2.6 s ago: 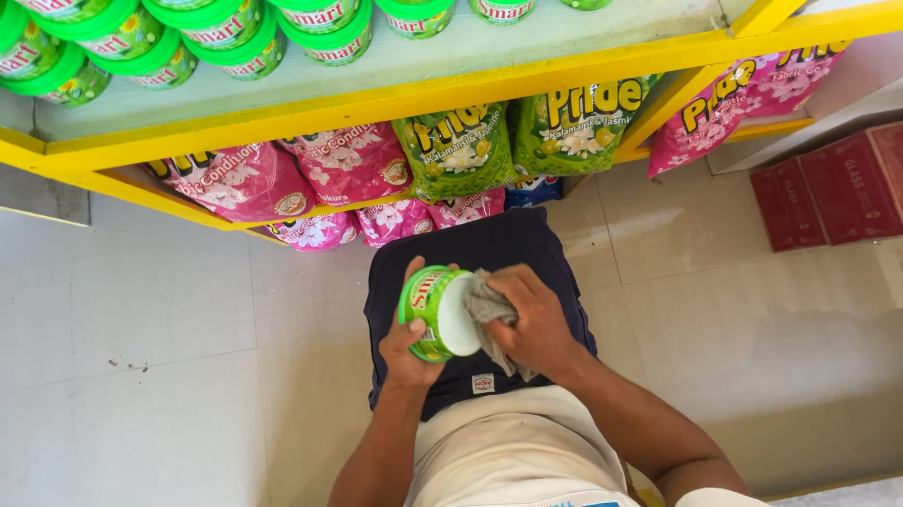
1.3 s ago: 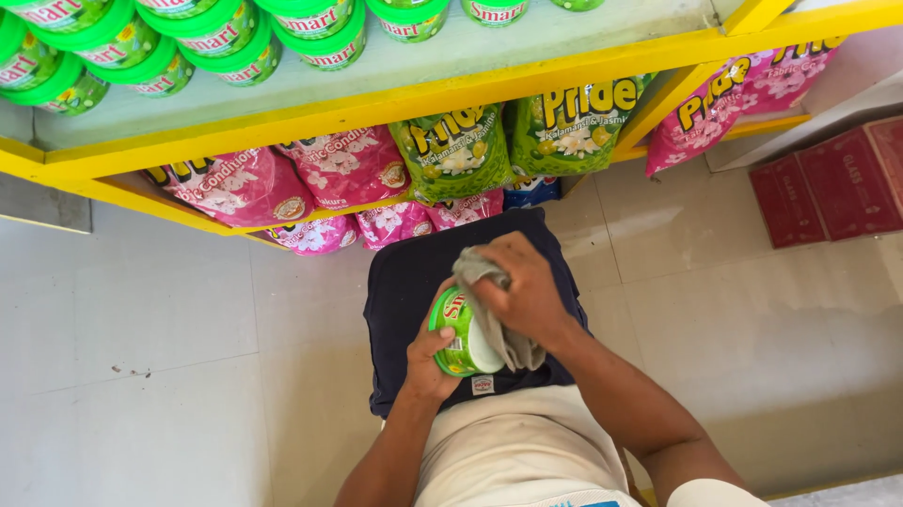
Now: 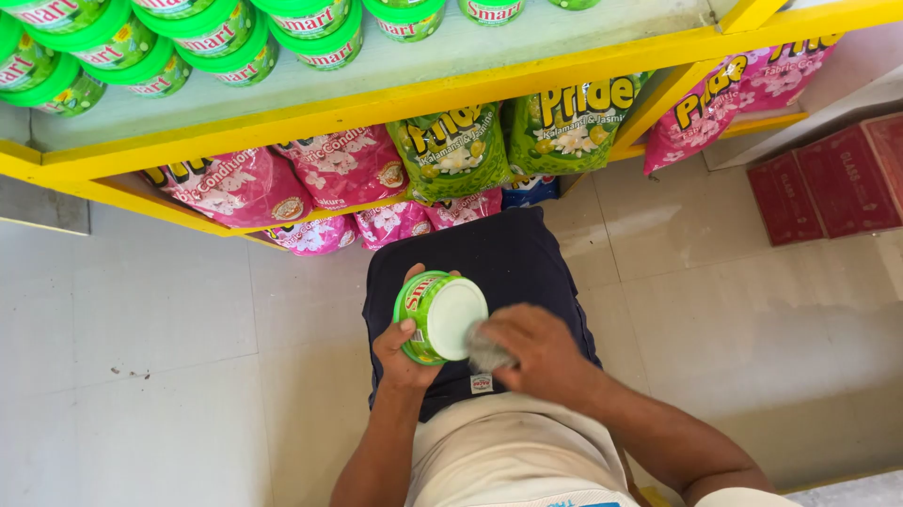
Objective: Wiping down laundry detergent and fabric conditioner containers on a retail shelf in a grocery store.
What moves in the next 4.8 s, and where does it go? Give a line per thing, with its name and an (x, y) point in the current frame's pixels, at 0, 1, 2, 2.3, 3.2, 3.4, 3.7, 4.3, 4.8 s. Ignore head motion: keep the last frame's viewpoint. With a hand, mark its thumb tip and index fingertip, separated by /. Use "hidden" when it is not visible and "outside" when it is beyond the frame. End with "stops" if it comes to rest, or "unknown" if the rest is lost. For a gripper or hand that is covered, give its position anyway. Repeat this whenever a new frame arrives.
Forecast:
green Smart dishwashing paste tub: (440, 317) (454, 305) (469, 296) (485, 324) (492, 299) (495, 309) (482, 330) (496, 314) (493, 312)
gray wiping rag: (487, 348) (544, 341) (503, 323) (534, 297) (547, 308) (555, 305) (510, 335) (553, 319) (551, 318)
left hand: (414, 323)/(421, 264) (407, 291)/(441, 253) (481, 330)/(447, 256) (487, 358)/(476, 275) (502, 339)/(454, 279) (501, 347)/(466, 284) (498, 362)/(484, 287) (509, 353)/(465, 282) (491, 351)/(434, 260)
right hand: (482, 356)/(481, 326) (555, 292)/(542, 284) (498, 321)/(492, 301) (506, 279)/(496, 258) (534, 330)/(548, 253) (528, 353)/(536, 261) (508, 361)/(491, 302) (524, 345)/(544, 278) (526, 330)/(542, 276)

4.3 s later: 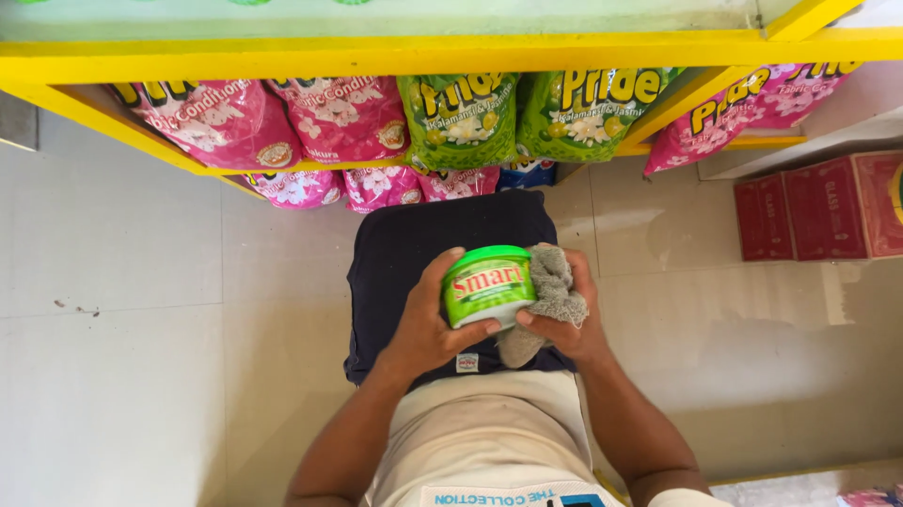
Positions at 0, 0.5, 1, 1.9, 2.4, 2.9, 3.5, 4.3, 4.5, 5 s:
green Smart dishwashing paste tub: (488, 287) (486, 284) (490, 284) (490, 280) (480, 298) (489, 291) (486, 295) (473, 299) (488, 278) (475, 314)
left hand: (498, 328)/(460, 250) (481, 324)/(430, 224) (497, 326)/(464, 247) (498, 318)/(457, 249) (492, 336)/(478, 245) (493, 330)/(455, 260) (488, 350)/(445, 245) (478, 335)/(456, 245) (488, 336)/(444, 248) (475, 361)/(471, 267)
right hand: (513, 321)/(541, 255) (517, 307)/(539, 253) (510, 316)/(537, 262) (520, 309)/(545, 255) (507, 332)/(524, 275) (517, 324)/(544, 269) (520, 322)/(538, 264) (502, 327)/(515, 267) (525, 292)/(532, 247) (507, 331)/(510, 274)

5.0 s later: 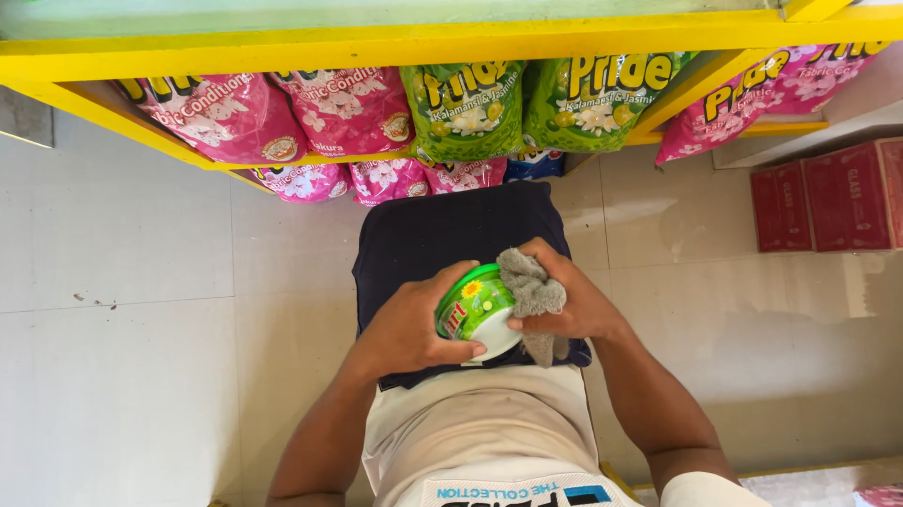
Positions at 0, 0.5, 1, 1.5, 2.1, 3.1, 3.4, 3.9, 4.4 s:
green Smart dishwashing paste tub: (478, 311) (463, 289) (457, 301) (456, 339) (510, 261) (441, 259) (448, 271) (447, 264) (443, 264)
gray wiping rag: (533, 294) (519, 305) (518, 297) (484, 348) (554, 291) (506, 281) (467, 263) (489, 280) (475, 276)
left hand: (478, 358)/(474, 264) (435, 318)/(463, 245) (441, 333)/(468, 297) (471, 342)/(490, 322) (403, 293)/(430, 250) (393, 251)/(429, 239) (417, 244)/(444, 239) (409, 247)/(434, 243) (404, 243)/(436, 239)
right hand: (510, 329)/(513, 271) (502, 295)/(508, 261) (486, 321)/(495, 255) (483, 377)/(471, 314) (553, 281)/(563, 217) (488, 277)/(510, 227) (451, 260)/(461, 238) (488, 295)/(480, 266) (462, 277)/(464, 247)

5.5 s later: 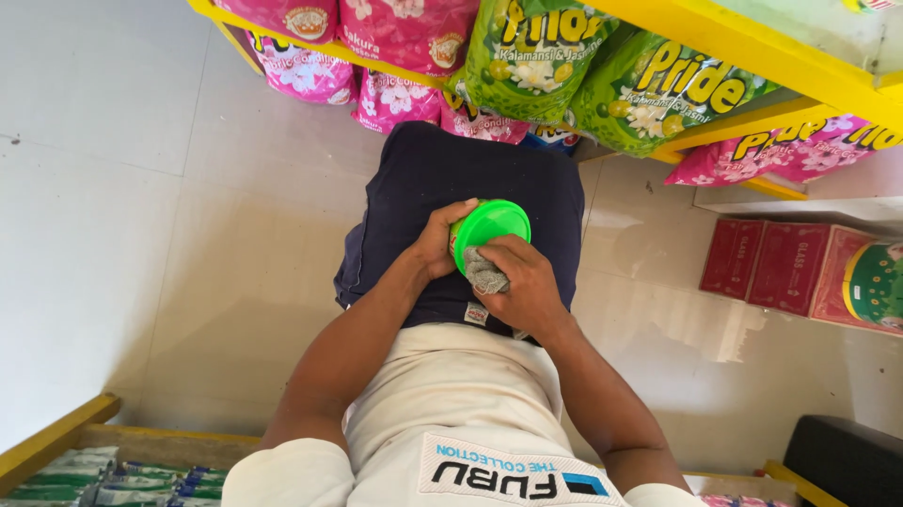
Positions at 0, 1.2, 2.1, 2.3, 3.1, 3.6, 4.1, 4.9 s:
green Smart dishwashing paste tub: (490, 238) (466, 196) (344, 208) (330, 244) (420, 212) (497, 222) (497, 236) (466, 239)
gray wiping rag: (487, 273) (552, 276) (562, 269) (561, 269) (560, 231) (642, 275) (642, 271) (472, 258)
left hand: (475, 194)/(484, 214) (432, 166)/(466, 167) (306, 190)/(338, 184) (296, 223)/(330, 214) (376, 188)/(432, 171) (437, 191)/(479, 186) (439, 204)/(497, 199) (433, 206)/(476, 210)
right hand: (468, 279)/(478, 253) (566, 247)/(578, 231) (590, 238)/(586, 227) (592, 235)/(589, 223) (598, 196)/(589, 190) (686, 247)/(684, 233) (705, 256)/(697, 225) (481, 273)/(475, 240)

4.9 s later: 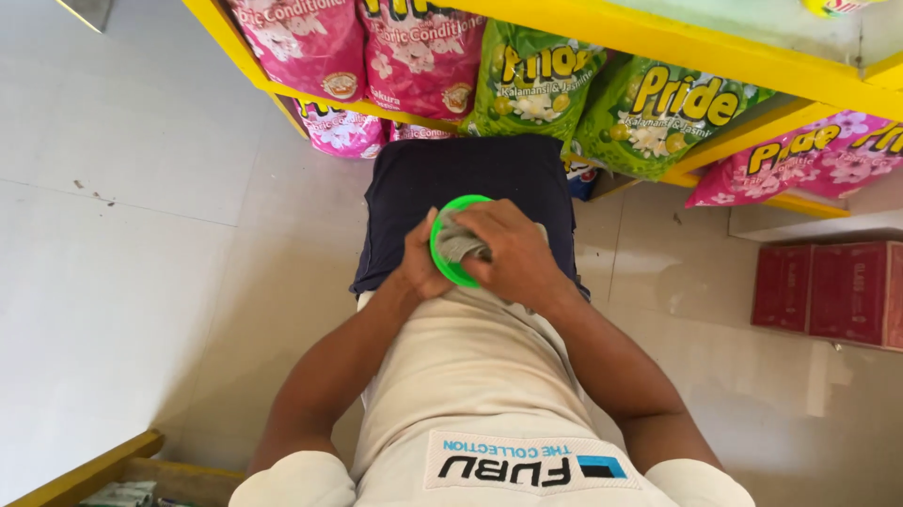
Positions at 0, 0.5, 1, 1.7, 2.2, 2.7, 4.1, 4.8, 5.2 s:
green Smart dishwashing paste tub: (463, 241) (428, 216) (318, 304) (330, 314) (294, 346) (462, 200) (480, 222) stops
gray wiping rag: (460, 239) (532, 224) (566, 268) (578, 297) (585, 316) (626, 283) (476, 256) (493, 248) (468, 258)
navy cloth with white label: (468, 180) (468, 180) (484, 208) (483, 213) (493, 231) (440, 189) stops
left hand: (431, 210)/(471, 215) (382, 196)/(429, 194) (272, 282)/(309, 272) (289, 291)/(321, 286) (259, 314)/(320, 303) (411, 171)/(451, 170) (446, 196)/(467, 209) (447, 195)/(473, 205) (445, 194)/(468, 211)
right hand: (470, 256)/(460, 220) (538, 237)/(525, 197) (553, 297)/(546, 282) (562, 319)/(565, 320) (585, 346)/(578, 338) (612, 279)/(616, 252) (470, 266)/(465, 244) (492, 261)/(489, 240) (459, 268)/(459, 246)

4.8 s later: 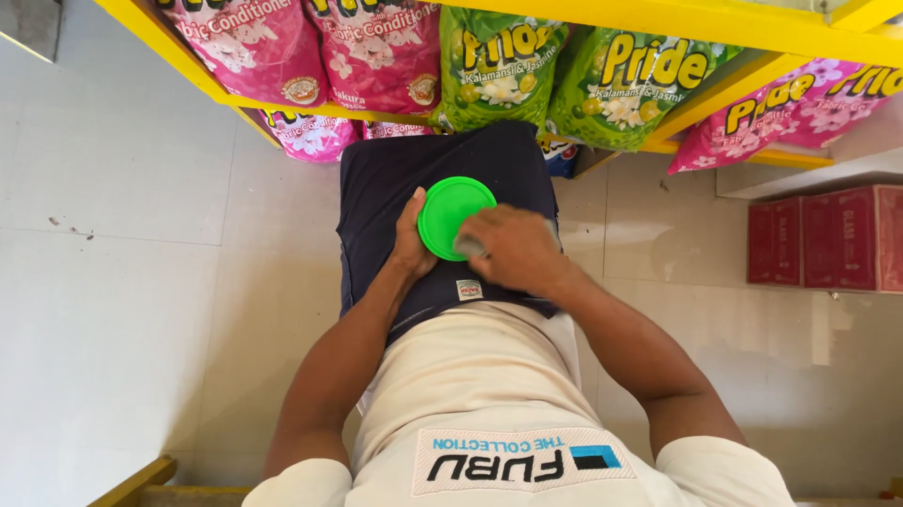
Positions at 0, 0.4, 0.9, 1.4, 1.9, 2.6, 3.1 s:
green Smart dishwashing paste tub: (457, 218) (455, 215) (476, 221) (480, 238) (475, 228) (493, 232) (493, 244)
gray wiping rag: (471, 241) (447, 255) (500, 243) (490, 243) (522, 254) (514, 286) (507, 314)
left hand: (420, 192)/(448, 197) (416, 191)/(443, 205) (424, 214)/(461, 187) (454, 234)/(468, 189) (451, 240)/(450, 178) (449, 231)/(463, 185) (447, 241)/(469, 194)
right hand: (473, 254)/(466, 233) (439, 266)/(435, 245) (496, 254)/(484, 221) (477, 239)/(471, 219) (513, 262)/(515, 230) (507, 292)/(508, 261) (499, 321)/(492, 291)

